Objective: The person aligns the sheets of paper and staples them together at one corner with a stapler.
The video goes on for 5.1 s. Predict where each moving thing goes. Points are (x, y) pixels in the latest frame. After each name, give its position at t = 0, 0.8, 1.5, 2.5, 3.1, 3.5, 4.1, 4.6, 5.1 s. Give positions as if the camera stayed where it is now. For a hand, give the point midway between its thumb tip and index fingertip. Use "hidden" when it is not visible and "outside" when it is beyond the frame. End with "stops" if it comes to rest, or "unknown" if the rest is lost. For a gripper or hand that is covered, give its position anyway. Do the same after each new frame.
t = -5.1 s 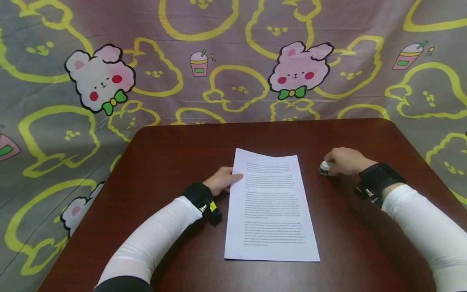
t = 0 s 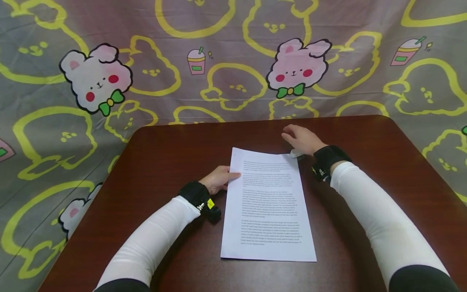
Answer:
right hand: (272, 135) (268, 136) (267, 137) (265, 139) (264, 134) (263, 127) (267, 118) (275, 146) (284, 155)

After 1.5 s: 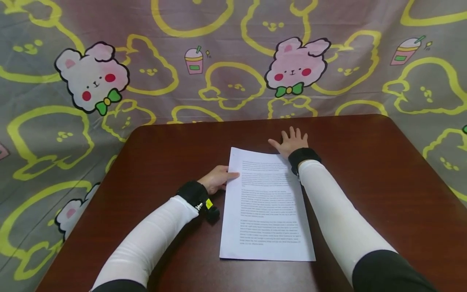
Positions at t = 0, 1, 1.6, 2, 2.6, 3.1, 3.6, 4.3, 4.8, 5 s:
right hand: (266, 136) (264, 139) (262, 133) (262, 127) (266, 118) (274, 146) (282, 154) (284, 155) stops

